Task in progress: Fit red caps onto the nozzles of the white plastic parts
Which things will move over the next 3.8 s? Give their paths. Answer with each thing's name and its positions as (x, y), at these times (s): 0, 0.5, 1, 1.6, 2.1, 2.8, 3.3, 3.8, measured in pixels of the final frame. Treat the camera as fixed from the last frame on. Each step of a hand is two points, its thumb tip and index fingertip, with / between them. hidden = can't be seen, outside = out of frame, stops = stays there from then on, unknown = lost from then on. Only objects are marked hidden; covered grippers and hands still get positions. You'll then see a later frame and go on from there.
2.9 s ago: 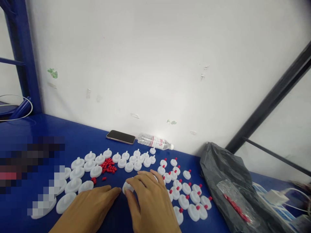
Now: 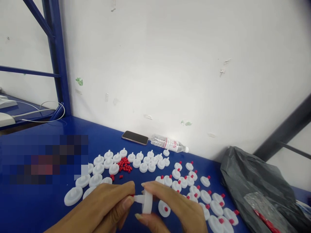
white plastic nozzle part: hidden (141, 202) (199, 186) (223, 187) (201, 192) (150, 202) stops
white plastic nozzle part: (106, 183) (106, 183) (106, 183) (106, 183) (118, 186) (139, 193) (150, 190) (146, 192)
small red cap: hidden hidden (190, 179) (227, 183) (197, 189) (150, 198) stops

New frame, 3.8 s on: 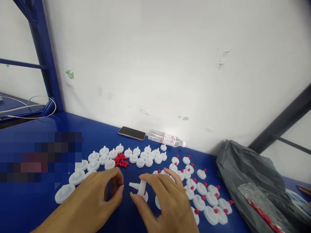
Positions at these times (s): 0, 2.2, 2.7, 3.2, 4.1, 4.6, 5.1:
white plastic nozzle part: (145, 197) (145, 197) (145, 197) (145, 197) (166, 197) stops
white plastic nozzle part: (141, 188) (129, 195) (131, 196) (136, 191) (154, 187) stops
white plastic nozzle part: (158, 201) (158, 201) (158, 201) (158, 201) (175, 212) stops
white plastic nozzle part: (83, 192) (83, 192) (83, 192) (83, 192) (83, 192) (83, 192) (102, 207)
small red cap: (146, 193) (146, 193) (146, 193) (146, 193) (168, 192) stops
small red cap: hidden hidden (129, 190) (137, 188) (157, 182) stops
small red cap: hidden hidden hidden hidden hidden (91, 160) (101, 165)
right hand: (139, 189)/(137, 180) (123, 193)/(127, 184) (140, 192)/(133, 196) (106, 211)/(121, 190) (126, 212)/(123, 201) outside/(85, 221) outside/(81, 216)

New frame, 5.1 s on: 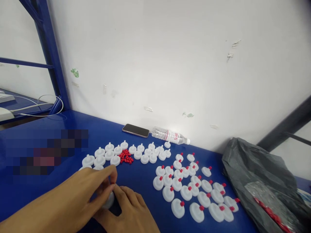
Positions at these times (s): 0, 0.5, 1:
white plastic nozzle part: (108, 199) (131, 190) (131, 188)
small red cap: (107, 160) (120, 167) (130, 177)
left hand: (113, 181)/(109, 191) (124, 165)/(119, 166) (130, 176)/(128, 180)
right hand: outside/(89, 208) (130, 198)/(116, 194) (131, 197)/(115, 189)

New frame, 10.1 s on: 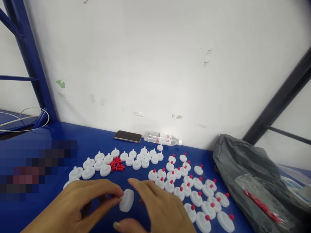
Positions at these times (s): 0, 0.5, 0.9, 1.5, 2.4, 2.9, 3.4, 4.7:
white plastic nozzle part: hidden (144, 194) (140, 198) (135, 204) (128, 199) (130, 192) (126, 200) hidden
small red cap: hidden hidden hidden (108, 179) (122, 187) (118, 186) hidden hidden
right hand: (106, 225)/(125, 182) (141, 201)/(139, 186) (137, 204)/(136, 192) (129, 211)/(132, 204) (122, 207)/(123, 196) (126, 198)/(123, 179) (110, 205)/(112, 182) (127, 202)/(128, 199)

